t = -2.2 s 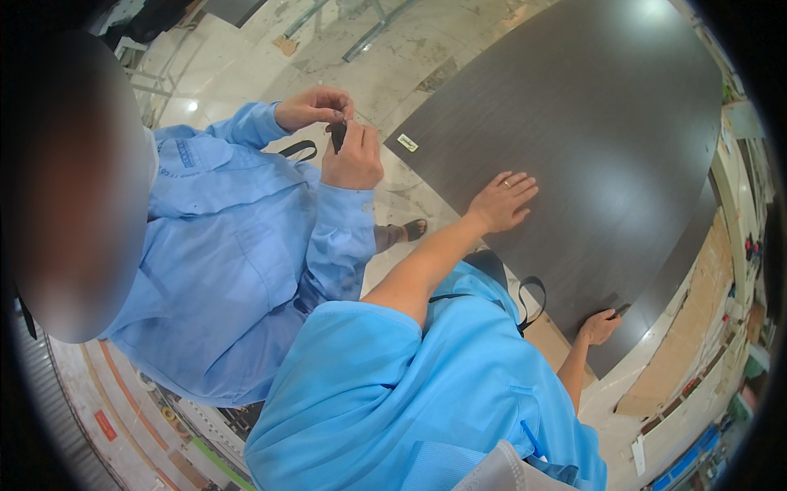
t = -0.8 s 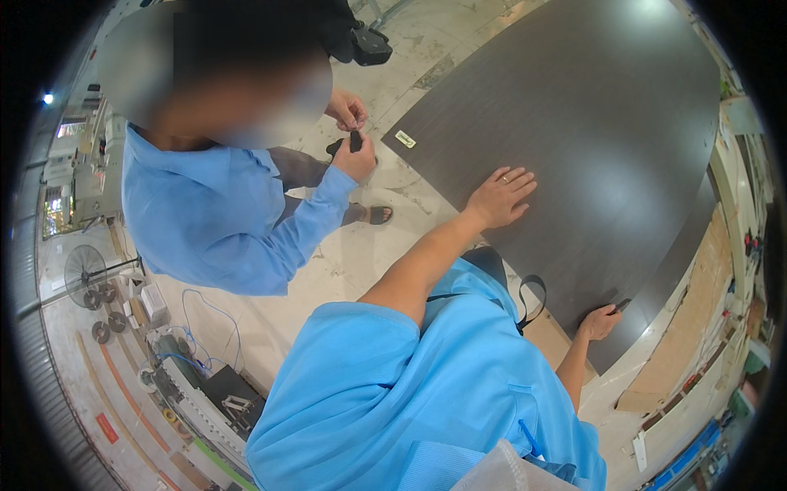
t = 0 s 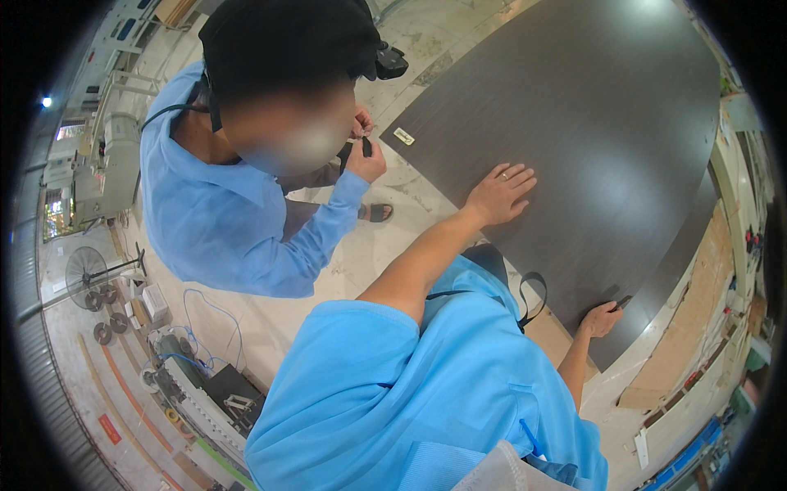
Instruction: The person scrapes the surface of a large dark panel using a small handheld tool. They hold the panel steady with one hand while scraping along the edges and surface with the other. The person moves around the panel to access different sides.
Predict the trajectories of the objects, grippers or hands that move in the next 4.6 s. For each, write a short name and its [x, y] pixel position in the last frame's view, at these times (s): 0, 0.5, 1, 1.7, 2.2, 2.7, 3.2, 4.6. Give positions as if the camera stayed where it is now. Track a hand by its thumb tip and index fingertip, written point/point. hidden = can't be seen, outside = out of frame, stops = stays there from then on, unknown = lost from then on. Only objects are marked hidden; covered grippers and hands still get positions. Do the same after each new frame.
small flat metal scraper blade: [622, 303] [622, 303] [622, 303] [621, 302] [613, 334] [579, 341] [582, 345] [528, 273]
left hand: [527, 203]/[536, 178] [527, 203]/[536, 179] [527, 203]/[536, 179] [407, 206]/[406, 192] [376, 172]/[370, 152] [569, 282]/[580, 273] [583, 335]/[589, 340] [532, 262]/[534, 264]
right hand: [615, 301]/[620, 308] [615, 301]/[620, 308] [615, 301]/[620, 308] [614, 301]/[619, 306] [609, 337]/[605, 334] [573, 345]/[574, 340] [575, 354]/[577, 355] [515, 286]/[523, 284]

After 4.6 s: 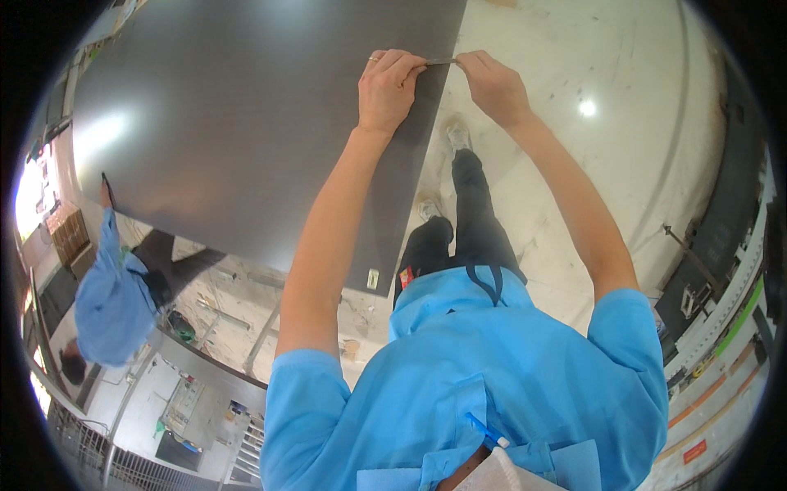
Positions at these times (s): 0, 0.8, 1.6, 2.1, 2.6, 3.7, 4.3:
small flat metal scraper blade: [439, 61] [387, 268] outside outside outside [435, 57] hidden
left hand: [421, 65]/[422, 62] [370, 275]/[374, 270] [445, 92]/[449, 62] [295, 171]/[277, 147] [276, 176]/[254, 162] stops
right hand: [467, 65]/[458, 58] [411, 277]/[403, 268] outside outside outside [456, 73]/[438, 53] outside

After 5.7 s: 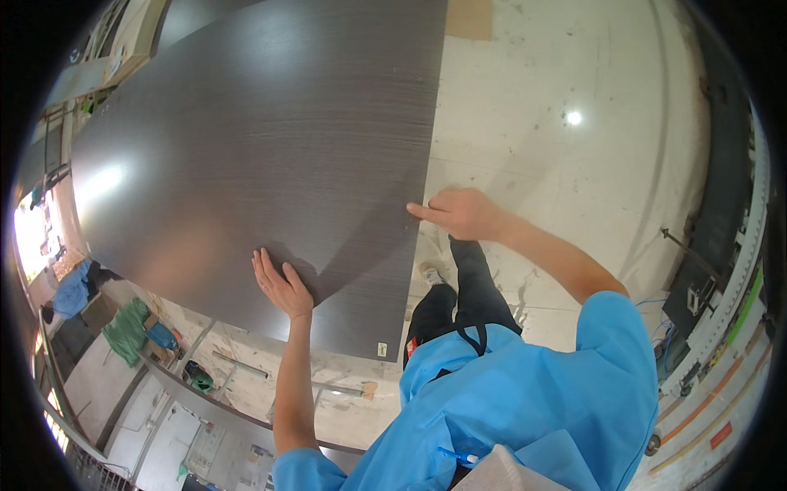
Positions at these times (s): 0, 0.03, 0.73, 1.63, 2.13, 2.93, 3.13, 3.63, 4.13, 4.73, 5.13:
small flat metal scraper blade: [413, 211] [414, 208] [401, 313] [397, 324] [450, 41] [436, 131] [433, 154] [388, 354] [389, 332] [396, 304] [401, 284]
left hand: [285, 263]/[262, 249] [286, 263]/[262, 249] [286, 246]/[262, 233] [284, 239]/[258, 225] [282, 254]/[260, 240] [284, 257]/[260, 244] [283, 250]/[259, 237] [281, 239]/[256, 226] [284, 248]/[262, 234] [287, 262]/[266, 248] [288, 258]/[267, 244]
right hand: [434, 183]/[409, 172] [433, 177]/[409, 166] [422, 309]/[399, 306] [408, 332]/[395, 328] [449, 64]/[448, 56] [443, 55]/[446, 56] [434, 155]/[429, 144] [405, 348]/[392, 344] [405, 316]/[393, 311] outside [439, 36]/[436, 26]

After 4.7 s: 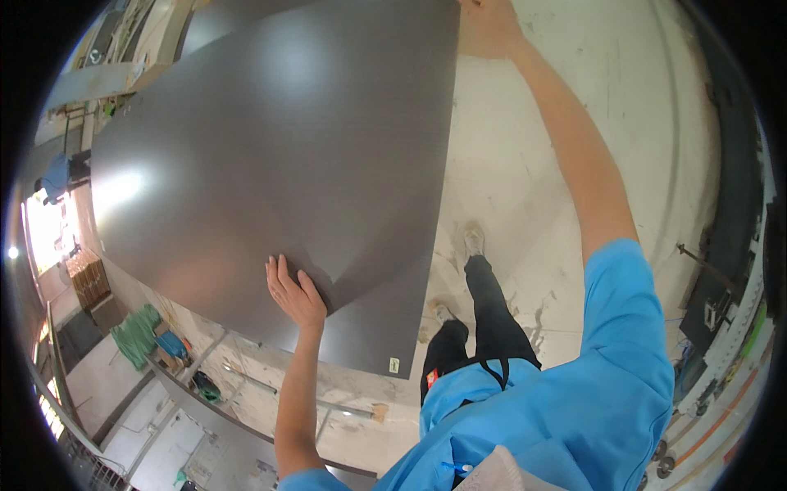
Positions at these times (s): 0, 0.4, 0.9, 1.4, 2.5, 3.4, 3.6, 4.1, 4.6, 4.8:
small flat metal scraper blade: [410, 318] [416, 297] [423, 271] [419, 235] [444, 186] [511, 256] [533, 235] [522, 163] outside [441, 22]
left hand: [300, 271]/[280, 256] [302, 267]/[281, 252] [303, 253]/[282, 238] [302, 258]/[281, 244] [302, 259]/[281, 245] [425, 224]/[422, 191] [437, 124]/[435, 91] [446, 51]/[445, 26] [411, 307]/[408, 282] [335, 305]/[317, 284]
right hand: outside [453, 47]/[450, 38] [435, 280]/[419, 271] [431, 248]/[419, 235] [450, 196]/[438, 183] [514, 268]/[514, 266] [528, 247]/[527, 246] [526, 171]/[527, 167] [447, 2]/outside [449, 31]/[440, 22]

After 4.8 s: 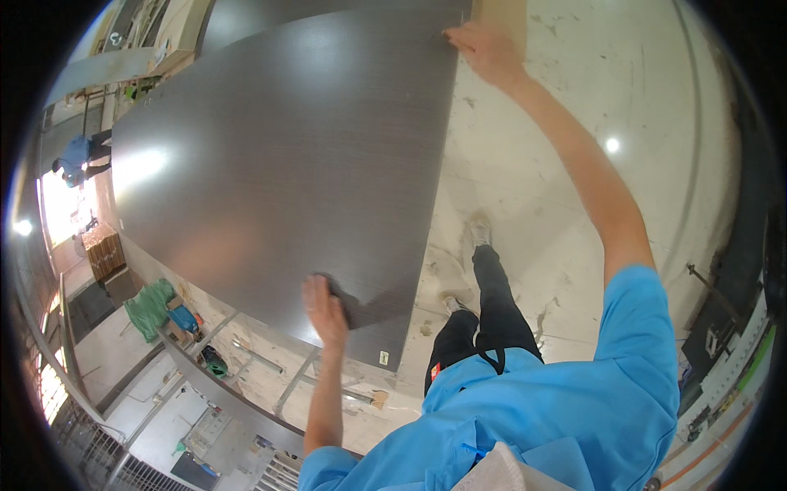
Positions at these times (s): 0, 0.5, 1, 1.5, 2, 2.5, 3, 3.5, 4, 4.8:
small flat metal scraper blade: [448, 33] [437, 128] [422, 231] [408, 316] [436, 183] [470, 7] [433, 190] [395, 346] [463, 345] [440, 259]
left hand: [336, 297]/[321, 277] [303, 276]/[285, 258] [306, 270]/[287, 252] [307, 258]/[286, 240] [305, 265]/[286, 248] [304, 276]/[286, 259] [306, 269]/[286, 251] [335, 272]/[313, 251] [412, 307]/[417, 285] [408, 296]/[409, 273]
right hand: [455, 42]/[446, 32] [453, 131]/[437, 121] [458, 106]/[458, 93] [420, 323]/[406, 316] [437, 197]/[434, 185] [470, 9]/[473, 4] [458, 143]/[458, 132] [411, 350]/[399, 346] [462, 350]/[467, 346] [443, 271]/[447, 262]

